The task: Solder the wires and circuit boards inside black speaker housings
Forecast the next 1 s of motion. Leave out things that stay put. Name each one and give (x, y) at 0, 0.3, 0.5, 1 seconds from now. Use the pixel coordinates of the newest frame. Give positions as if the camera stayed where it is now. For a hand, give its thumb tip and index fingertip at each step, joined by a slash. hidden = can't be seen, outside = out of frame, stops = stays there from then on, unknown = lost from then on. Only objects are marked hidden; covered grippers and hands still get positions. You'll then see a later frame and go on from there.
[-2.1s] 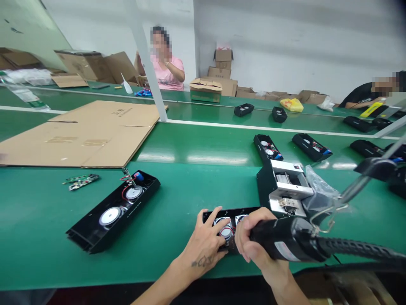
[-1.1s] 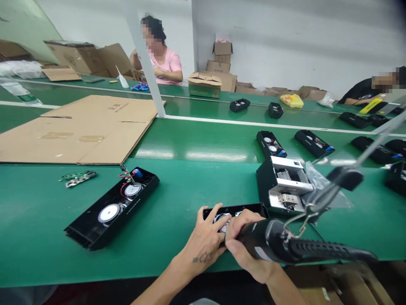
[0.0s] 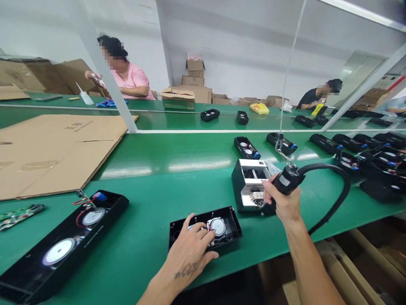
black electric screwdriver: (284, 185) (291, 211) (298, 223) (280, 227)
left hand: (217, 253)/(216, 238) (218, 250)/(214, 245) stops
right hand: (263, 181)/(271, 185) (272, 203)/(276, 203) (280, 213)/(281, 214) (256, 219)/(256, 219)

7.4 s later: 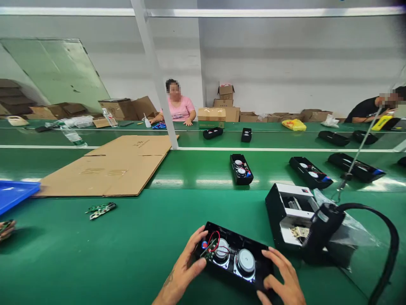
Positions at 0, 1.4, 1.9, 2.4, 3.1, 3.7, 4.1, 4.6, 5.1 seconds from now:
black speaker housing: (236, 261) (236, 259) (239, 258) (239, 260) (245, 268) (245, 269) (245, 253) (239, 252) (238, 250)
small green circuit board with wires: (211, 248) (246, 249) (256, 261) (242, 271) hidden hidden hidden hidden hidden
left hand: (200, 257)/(206, 233) (226, 252)/(224, 254) (224, 236)/(225, 238) (219, 242)/(222, 244) (228, 302)/(228, 280) (223, 292)/(231, 289) (231, 279)/(229, 269) (231, 267)/(225, 257) (231, 265)/(223, 254)

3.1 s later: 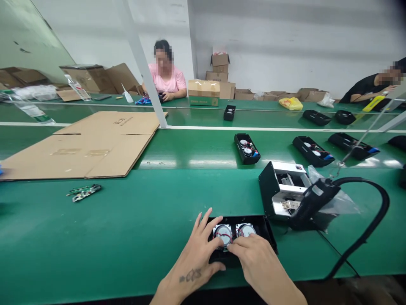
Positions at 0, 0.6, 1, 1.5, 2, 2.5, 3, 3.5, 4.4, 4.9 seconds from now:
black speaker housing: (238, 238) (238, 239) (239, 225) (232, 225) stops
left hand: (221, 265)/(222, 249) (217, 258)/(224, 255) (225, 248)/(223, 240) (225, 238)/(219, 230) (225, 237)/(217, 228) (224, 236)/(216, 229) (226, 236)/(217, 228) (226, 240)/(214, 228) stops
right hand: (240, 246)/(227, 253) (244, 261)/(225, 258) (237, 241)/(224, 235) (231, 237)/(228, 231) (228, 237)/(227, 231) (226, 239)/(231, 230) (224, 240)/(226, 229) (228, 230)/(234, 229) (230, 221)/(225, 226) (227, 243)/(223, 224)

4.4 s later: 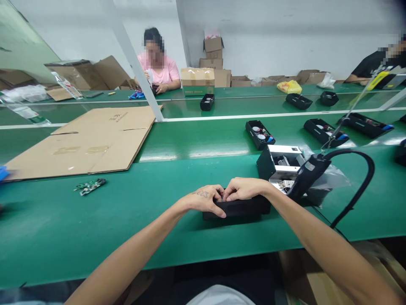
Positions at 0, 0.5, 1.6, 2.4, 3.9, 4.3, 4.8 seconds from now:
black electric screwdriver: (307, 177) (307, 177) (303, 176) (342, 168) (326, 232) (326, 231) (331, 230)
black speaker housing: (235, 205) (232, 204) (236, 218) stops
left hand: (227, 219)/(216, 211) (227, 217)/(216, 210) (226, 237)/(220, 232) (231, 234)/(222, 229) stops
right hand: (229, 201)/(225, 207) (226, 220)/(222, 205) (289, 178)/(297, 174) (304, 161)/(315, 163) (295, 223)/(293, 221) (298, 221)/(296, 219) (303, 221)/(300, 219)

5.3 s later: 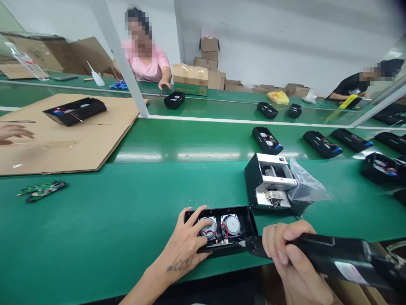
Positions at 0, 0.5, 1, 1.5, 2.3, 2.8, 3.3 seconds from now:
black electric screwdriver: (320, 256) (318, 255) (317, 253) (315, 252) (315, 256) (312, 268) (296, 275)
right hand: (292, 243)/(289, 242) (290, 245)/(287, 241) (290, 244)/(287, 242) (288, 243)/(285, 240) (287, 247)/(284, 243) (268, 253)/(272, 252) (253, 260)/(262, 266)

